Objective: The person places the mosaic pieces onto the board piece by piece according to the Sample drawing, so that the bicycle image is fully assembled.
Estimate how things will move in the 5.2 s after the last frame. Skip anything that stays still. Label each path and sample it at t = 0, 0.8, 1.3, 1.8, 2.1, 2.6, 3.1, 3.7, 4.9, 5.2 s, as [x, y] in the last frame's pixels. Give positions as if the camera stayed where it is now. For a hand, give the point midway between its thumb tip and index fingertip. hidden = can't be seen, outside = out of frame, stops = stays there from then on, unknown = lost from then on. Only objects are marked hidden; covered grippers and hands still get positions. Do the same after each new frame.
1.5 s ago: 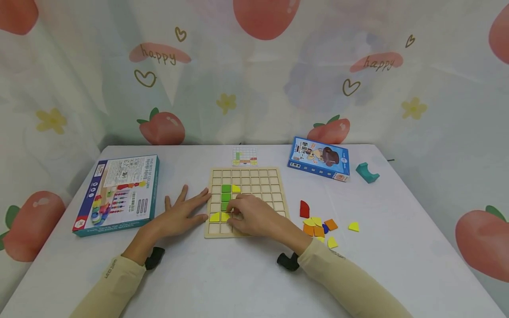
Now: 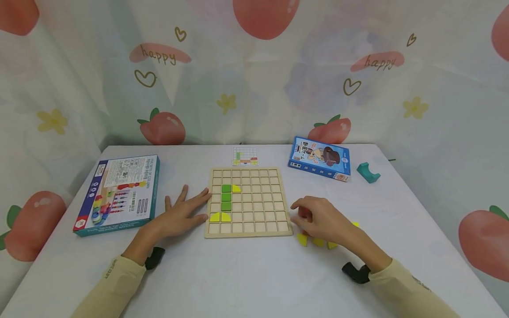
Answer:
yellow quarter-circle mosaic piece: [302, 239] [302, 239] [302, 239] [302, 239] [302, 239] [301, 240] [300, 240] [299, 237] [263, 227] [254, 227]
right hand: [300, 216] [313, 232] [313, 243] [313, 245] [313, 245] [311, 246] [311, 245] [309, 240] [274, 230] [265, 229]

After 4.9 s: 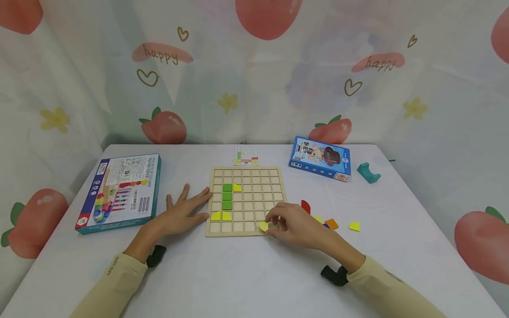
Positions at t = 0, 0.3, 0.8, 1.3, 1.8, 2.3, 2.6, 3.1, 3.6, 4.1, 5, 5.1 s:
yellow quarter-circle mosaic piece: [263, 226] [254, 226] [237, 226] [224, 225] [217, 226] stops
right hand: [275, 229] [265, 228] [249, 228] [236, 227] [229, 229] stops

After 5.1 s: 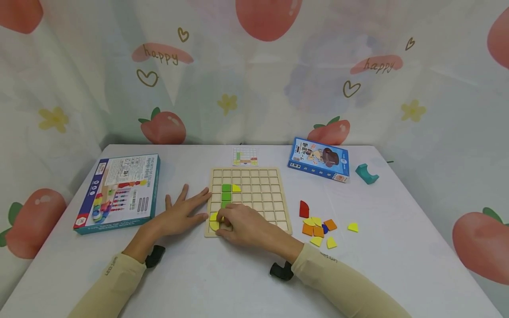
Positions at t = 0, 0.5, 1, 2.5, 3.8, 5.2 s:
right hand: [226, 228] [226, 228] [240, 224] [309, 225] [358, 229] [360, 236]

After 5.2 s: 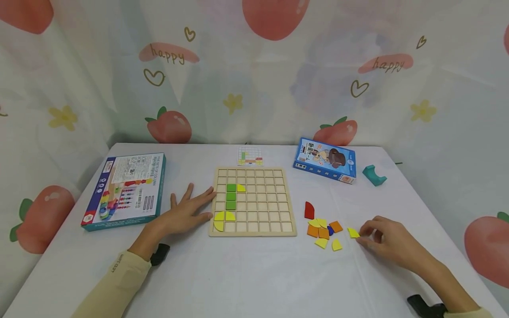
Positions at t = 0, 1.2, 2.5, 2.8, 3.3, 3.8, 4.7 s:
yellow quarter-circle mosaic piece: [353, 233] [350, 237] [349, 239] [349, 238] [342, 234] [322, 230] [289, 225]
right hand: [366, 239] [357, 240] [353, 243] [353, 242] [345, 237] [327, 232] [295, 227]

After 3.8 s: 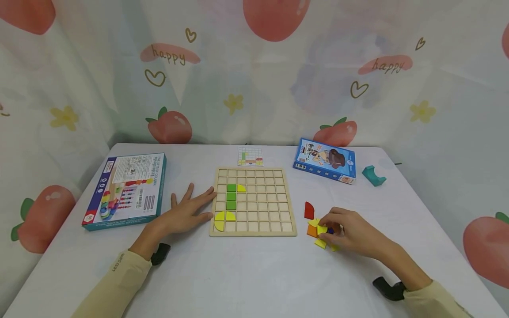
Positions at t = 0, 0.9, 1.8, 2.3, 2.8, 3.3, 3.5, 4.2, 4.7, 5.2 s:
yellow quarter-circle mosaic piece: [322, 230] [289, 225] [264, 221] [251, 222] [239, 221] [231, 224] stops
right hand: [327, 232] [295, 227] [270, 224] [257, 225] [245, 224] [238, 228] stops

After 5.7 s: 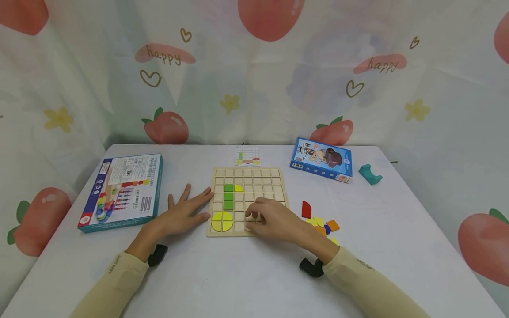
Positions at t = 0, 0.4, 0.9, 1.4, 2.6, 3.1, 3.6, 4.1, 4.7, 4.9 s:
right hand: [255, 222] [278, 221] [311, 219] [324, 220] [325, 221] [325, 225] [328, 234] stops

